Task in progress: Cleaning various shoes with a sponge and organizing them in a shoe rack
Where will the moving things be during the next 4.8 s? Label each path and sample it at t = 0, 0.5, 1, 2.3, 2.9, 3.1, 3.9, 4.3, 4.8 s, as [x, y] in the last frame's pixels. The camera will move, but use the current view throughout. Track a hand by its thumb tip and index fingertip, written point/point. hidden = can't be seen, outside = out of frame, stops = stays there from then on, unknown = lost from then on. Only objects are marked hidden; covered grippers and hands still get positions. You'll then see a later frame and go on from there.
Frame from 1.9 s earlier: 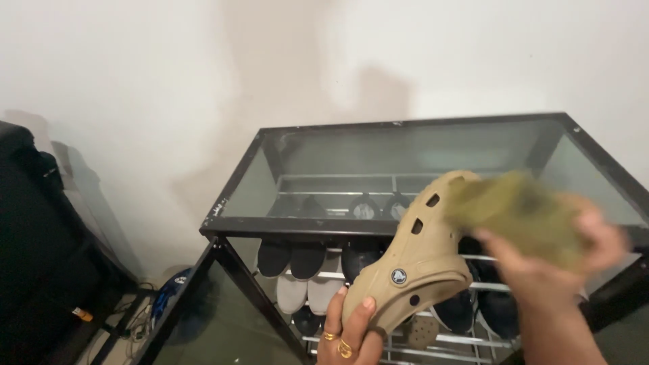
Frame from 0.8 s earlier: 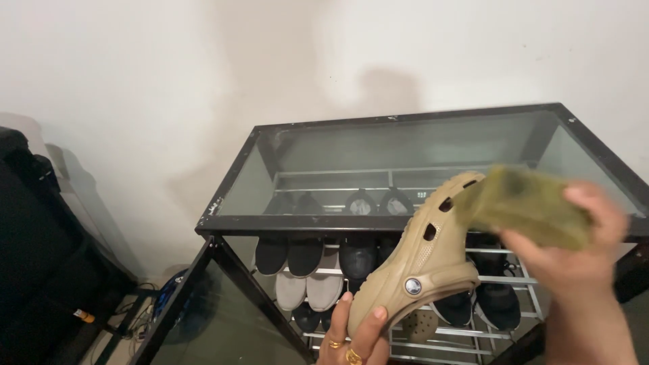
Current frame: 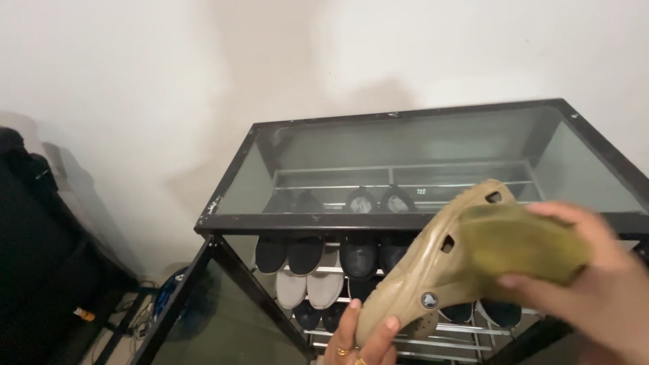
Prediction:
beige Crocs clog: [434, 272] [428, 267] [431, 271] [436, 270] [431, 270] [428, 272] [415, 265] [410, 258] [403, 263]
yellow-green sponge: [519, 248] [552, 195] [526, 179] [575, 167] [558, 214] [521, 215] [528, 218] [495, 260] [453, 249]
left hand: [381, 328]/[381, 331] [380, 323]/[379, 336] [384, 328]/[384, 337] [385, 325]/[388, 326] [379, 323]/[384, 331] [379, 322]/[383, 330] [368, 316]/[368, 330] stops
right hand: [502, 286]/[525, 215] [502, 241]/[550, 205] [490, 211]/[552, 177] [519, 197]/[605, 179] [525, 222]/[629, 220] [491, 238]/[572, 221] [507, 228]/[619, 233] [471, 273]/[564, 258] [453, 273]/[494, 232]

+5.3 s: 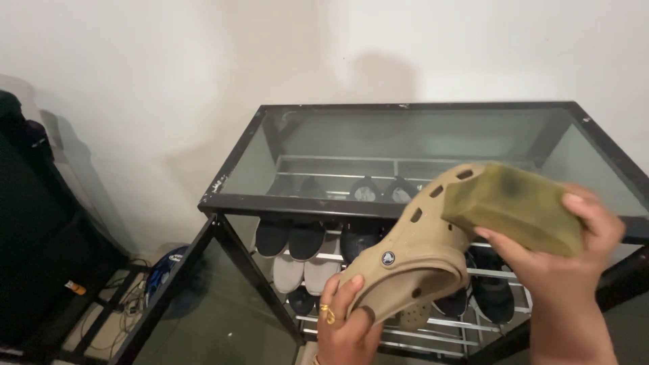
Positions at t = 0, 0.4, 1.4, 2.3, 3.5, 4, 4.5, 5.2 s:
beige Crocs clog: [412, 249] [397, 244] [387, 273] [352, 351] outside [370, 354] [367, 327] [368, 322]
yellow-green sponge: [515, 208] [502, 220] [480, 165] [488, 189] stops
left hand: [378, 311]/[367, 314] [369, 319]/[345, 329] [342, 346]/[310, 350] outside/[266, 361] outside outside [364, 340]/[361, 333] [366, 322]/[362, 318]
right hand: [486, 230]/[576, 205] [464, 241]/[542, 217] [482, 188]/[489, 159] [416, 322]/[420, 303] outside outside [410, 338]/[412, 337] [407, 326]/[419, 324]

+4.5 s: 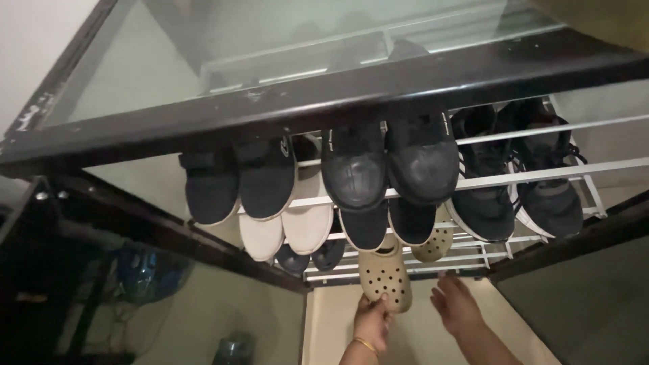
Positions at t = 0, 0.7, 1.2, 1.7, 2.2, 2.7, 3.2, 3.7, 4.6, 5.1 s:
beige Crocs clog: [434, 243] [435, 255] [427, 265] stops
black slip-on shoe with pale sole: [364, 227] [364, 227] [364, 227] [364, 227] [361, 255] [365, 251] [372, 248] stops
black slip-on shoe with pale sole: [412, 223] [412, 223] [412, 223] [412, 223] [414, 249] [419, 244] stops
black leather shoe: [355, 167] [355, 167] [355, 167] [355, 167] [355, 167] [355, 167] [355, 167] [351, 207] [339, 205] [338, 206]
black leather shoe: [422, 160] [422, 160] [422, 160] [422, 160] [422, 160] [422, 160] [422, 160] [430, 197] [413, 196] [414, 198]
left hand: [384, 295]/[378, 286] [381, 269]/[375, 264] [381, 266]/[374, 262] [374, 271]/[358, 270] [353, 268]/[349, 261] [371, 269]/[350, 256] [364, 270]/[344, 261] [341, 245]/[320, 232] [328, 241]/[311, 225] [212, 254]/[212, 252]
right hand: [442, 277]/[443, 273] [434, 261]/[448, 254] [426, 274]/[442, 265] [427, 275]/[446, 265] [440, 267]/[434, 264] [429, 262]/[442, 248] [440, 265]/[454, 251] [460, 226]/[471, 207] [424, 223]/[449, 201] [347, 279]/[346, 268]

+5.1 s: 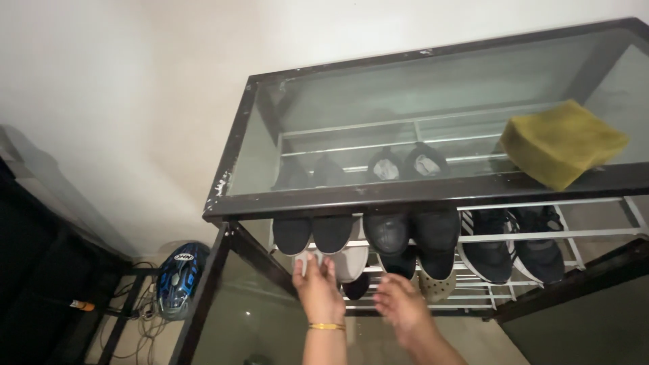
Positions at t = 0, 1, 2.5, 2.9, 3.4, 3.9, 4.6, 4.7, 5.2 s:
black sneaker with white stripes: [486, 246] [486, 246] [486, 246] [486, 251] [489, 246] [498, 249] [505, 249] [506, 248] [508, 242]
black sneaker with white stripes: [537, 245] [537, 245] [537, 245] [531, 251] [535, 247] [543, 252] [551, 248] [551, 248] [553, 243]
left hand: [310, 258]/[302, 257] [296, 252]/[278, 250] [444, 290]/[441, 287] [485, 279]/[468, 272] [485, 273]/[455, 258] [491, 278]/[463, 256] [495, 274]/[465, 255] [496, 274]/[465, 255] [489, 273]/[459, 261]
right hand: [391, 281]/[388, 275] [335, 247]/[351, 229] [513, 290]/[506, 289] [557, 272]/[555, 274] [547, 264]/[553, 261] [554, 268]/[548, 265] [554, 265]/[551, 255] [554, 265]/[551, 255] [567, 265]/[558, 262]

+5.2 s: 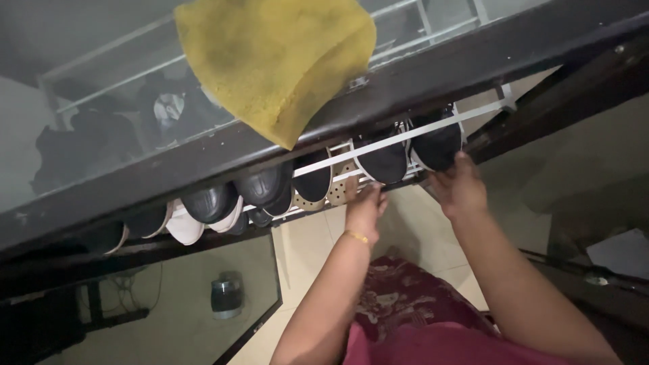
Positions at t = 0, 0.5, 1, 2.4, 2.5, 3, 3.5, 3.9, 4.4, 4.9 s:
black slip-on shoe with pale sole: [276, 206] [276, 206] [267, 204] [275, 199] [274, 200] [285, 182] stops
black slip-on shoe with pale sole: [312, 180] [312, 180] [311, 185] [317, 182] [316, 183] [327, 159] stops
black sneaker with white stripes: [382, 156] [385, 130] stops
black sneaker with white stripes: [436, 141] [441, 115] stops
left hand: [377, 189]/[351, 178] [280, 225]/[270, 219] [278, 214]/[259, 208] [286, 211]/[267, 202] [287, 214]/[266, 203] [309, 237]/[278, 219] [326, 254]/[304, 222] [360, 272]/[344, 232] [435, 307]/[437, 263] [545, 359]/[569, 315]
right hand: [461, 156]/[455, 151] [365, 207]/[366, 202] [319, 197]/[326, 183] [327, 196]/[336, 174] [326, 198]/[337, 175] [319, 232]/[318, 203] [340, 242]/[344, 213] [377, 260]/[392, 230] [458, 304]/[490, 283] [566, 362]/[620, 357]

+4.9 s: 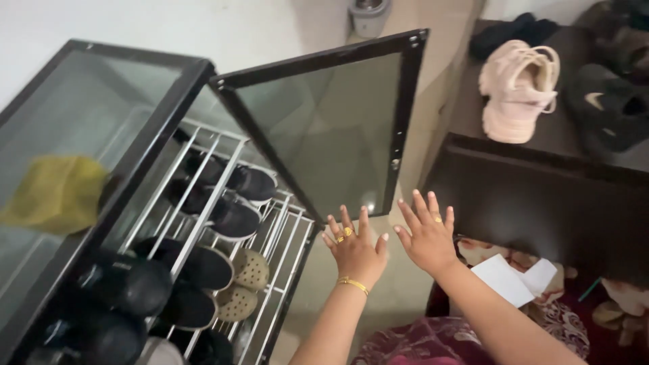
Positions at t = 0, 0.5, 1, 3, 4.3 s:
brown shoe: [613, 46] [613, 46] [613, 46] hidden [309, 280]
left hand: [385, 238]/[363, 208] [473, 181]/[449, 147] [566, 95]/[541, 57] [586, 111]/[571, 81] outside
right hand: [396, 229]/[401, 201] [475, 175]/[487, 145] [565, 83]/[583, 50] unknown

